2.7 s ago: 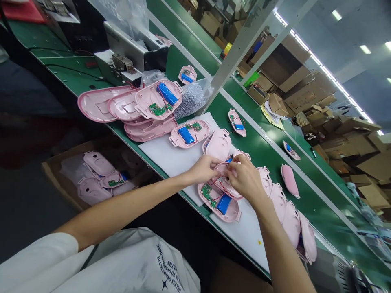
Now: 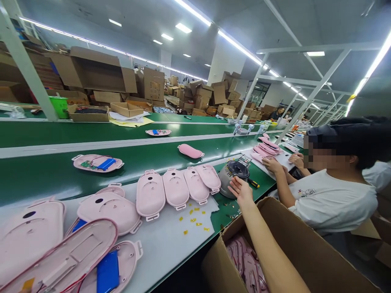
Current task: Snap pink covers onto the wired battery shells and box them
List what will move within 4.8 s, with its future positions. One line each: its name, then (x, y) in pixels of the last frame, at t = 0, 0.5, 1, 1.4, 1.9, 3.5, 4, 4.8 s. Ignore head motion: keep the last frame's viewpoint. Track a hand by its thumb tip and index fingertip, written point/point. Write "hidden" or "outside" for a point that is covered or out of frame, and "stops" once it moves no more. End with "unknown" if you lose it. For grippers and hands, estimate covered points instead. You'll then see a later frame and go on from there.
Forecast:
pink shell with battery and circuit board: (110, 269) (110, 269) (110, 269) (110, 269) outside (162, 179) stops
pink cover: hidden outside outside outside outside (161, 174) stops
pink shell with battery and circuit board: (98, 164) (98, 164) (98, 164) (98, 164) (98, 164) (105, 285) (130, 289) outside
right hand: (236, 178)/(236, 179) outside outside outside outside unknown

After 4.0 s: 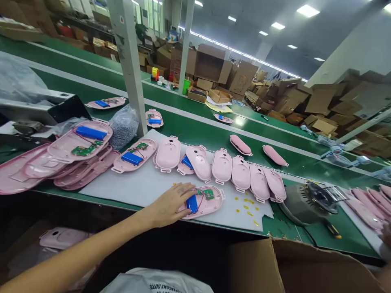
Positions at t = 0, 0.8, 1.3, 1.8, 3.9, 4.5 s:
pink cover: hidden (231, 198) (238, 195) (202, 181) (200, 187) (202, 183)
left hand: (188, 211)/(198, 193) (193, 210)/(194, 207) (186, 193)/(186, 196) (182, 187)/(185, 185) (186, 180)/(188, 177) (182, 184)/(188, 181)

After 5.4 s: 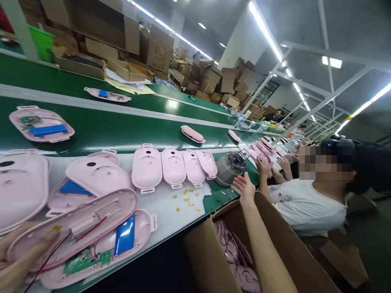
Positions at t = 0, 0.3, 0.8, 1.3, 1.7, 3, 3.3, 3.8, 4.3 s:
pink cover: hidden hidden (75, 231) (61, 238) (56, 256) (157, 137) stops
pink shell with battery and circuit board: (42, 125) (42, 125) (42, 125) (42, 125) (42, 125) hidden hidden (94, 232) hidden
pink cover: hidden hidden hidden hidden hidden hidden hidden (261, 261) (233, 236)
right hand: (244, 171)/(238, 177) (240, 172)/(239, 173) (54, 265)/(53, 269) (43, 271)/(61, 271) (85, 247)/(108, 215) unknown

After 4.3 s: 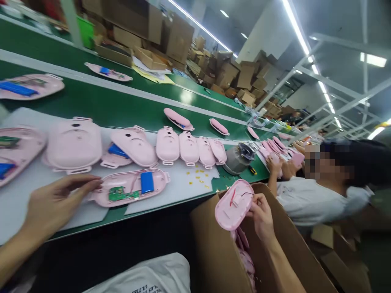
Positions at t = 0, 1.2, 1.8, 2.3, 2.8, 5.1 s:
pink cover: (234, 204) (59, 201) (127, 169) (127, 170) (127, 171) hidden
right hand: (253, 204)/(256, 202) (115, 174)/(110, 169) (131, 191)/(133, 191) (243, 153)/(237, 156) (208, 154)/(207, 158) (197, 152)/(198, 154)

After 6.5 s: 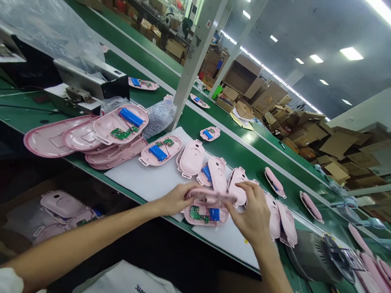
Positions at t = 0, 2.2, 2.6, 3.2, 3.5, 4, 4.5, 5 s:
pink cover: (211, 195) (260, 165) stops
pink shell with battery and circuit board: (210, 133) (212, 213) (210, 201) (205, 205) stops
left hand: (195, 201)/(206, 193) (204, 211)/(204, 216) (204, 191)/(204, 190) (202, 185)/(205, 185) (203, 183)/(201, 173) (204, 181)/(202, 175) (209, 184)/(205, 180) (208, 185)/(204, 179)

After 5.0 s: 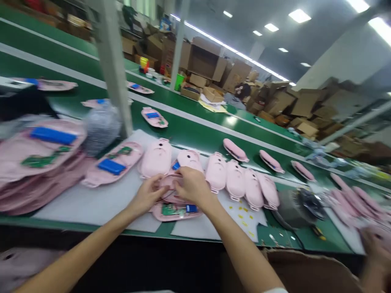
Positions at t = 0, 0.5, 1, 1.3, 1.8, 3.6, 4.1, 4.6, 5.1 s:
right hand: (173, 184)/(172, 177) (300, 186)/(292, 185) (274, 178)/(274, 182) (177, 186)/(177, 188) (171, 188)/(174, 189) unknown

